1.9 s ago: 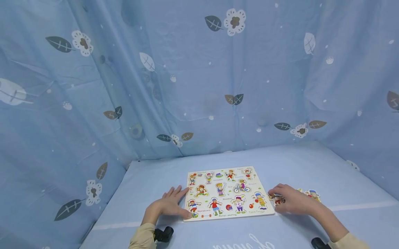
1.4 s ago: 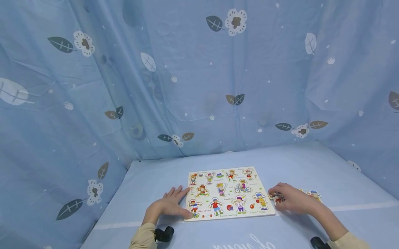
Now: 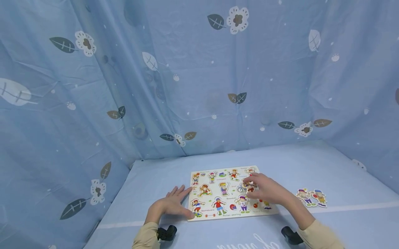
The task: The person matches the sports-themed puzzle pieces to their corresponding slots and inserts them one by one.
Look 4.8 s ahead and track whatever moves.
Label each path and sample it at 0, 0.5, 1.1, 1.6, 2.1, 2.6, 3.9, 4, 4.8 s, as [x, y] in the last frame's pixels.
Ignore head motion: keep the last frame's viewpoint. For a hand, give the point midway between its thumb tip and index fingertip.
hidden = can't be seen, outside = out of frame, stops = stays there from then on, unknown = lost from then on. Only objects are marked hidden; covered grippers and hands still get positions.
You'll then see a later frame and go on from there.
skateboarder puzzle piece: [250, 188] [228, 190] [215, 196] [205, 198] [199, 202] [197, 205] stops
right hand: [243, 190] [222, 192] [208, 198] [198, 202] [193, 205] [191, 208] [202, 203] [205, 201] [243, 192]

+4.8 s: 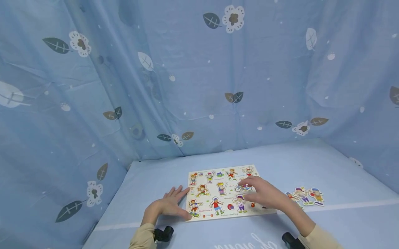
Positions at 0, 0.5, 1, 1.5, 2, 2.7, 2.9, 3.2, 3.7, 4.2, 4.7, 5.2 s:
red-shirted roller skater puzzle piece: [292, 198] [292, 198] [292, 198] [292, 199] [288, 195] [275, 194] [270, 191] [261, 188] [247, 186] [230, 188] [219, 194] [216, 203]
right hand: [240, 192] [264, 196] [283, 200] [286, 203] [282, 197] [268, 197] [264, 195] [256, 191] [242, 190] [225, 190] [213, 198] [212, 209]

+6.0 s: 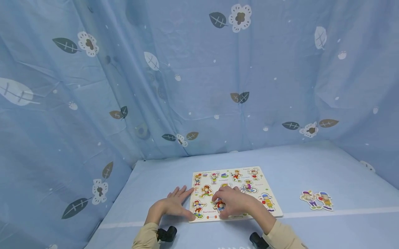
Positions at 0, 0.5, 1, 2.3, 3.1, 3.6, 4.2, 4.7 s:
purple-capped baseball player puzzle piece: [310, 199] [310, 199] [310, 199] [310, 199] [310, 199] [310, 196] [307, 193] [301, 189]
right hand: [215, 211] [214, 209] [216, 205] [270, 195] [299, 193] [304, 198] [300, 193] [294, 191]

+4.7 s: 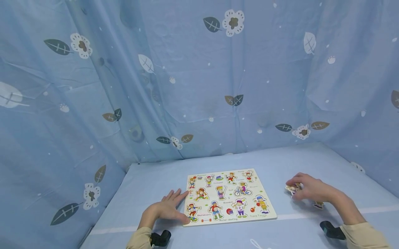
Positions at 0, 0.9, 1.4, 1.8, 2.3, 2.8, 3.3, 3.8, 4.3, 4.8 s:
purple-capped baseball player puzzle piece: [294, 189] [273, 189] [264, 193] [256, 193] [246, 195] [241, 204] [240, 206] stops
right hand: [287, 192] [266, 195] [258, 198] [250, 198] [240, 199] [235, 211] [236, 213] [234, 211] [235, 210] [244, 201]

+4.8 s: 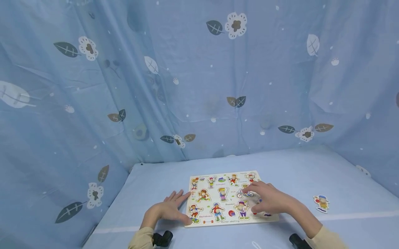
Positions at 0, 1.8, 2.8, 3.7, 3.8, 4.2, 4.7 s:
blue-capped table tennis player puzzle piece: [322, 203] [321, 198] [316, 196] [282, 195] [277, 197] [267, 200] [264, 204]
right hand: [246, 203] [314, 200] [310, 197] [277, 200] [272, 201] [262, 205] [260, 210]

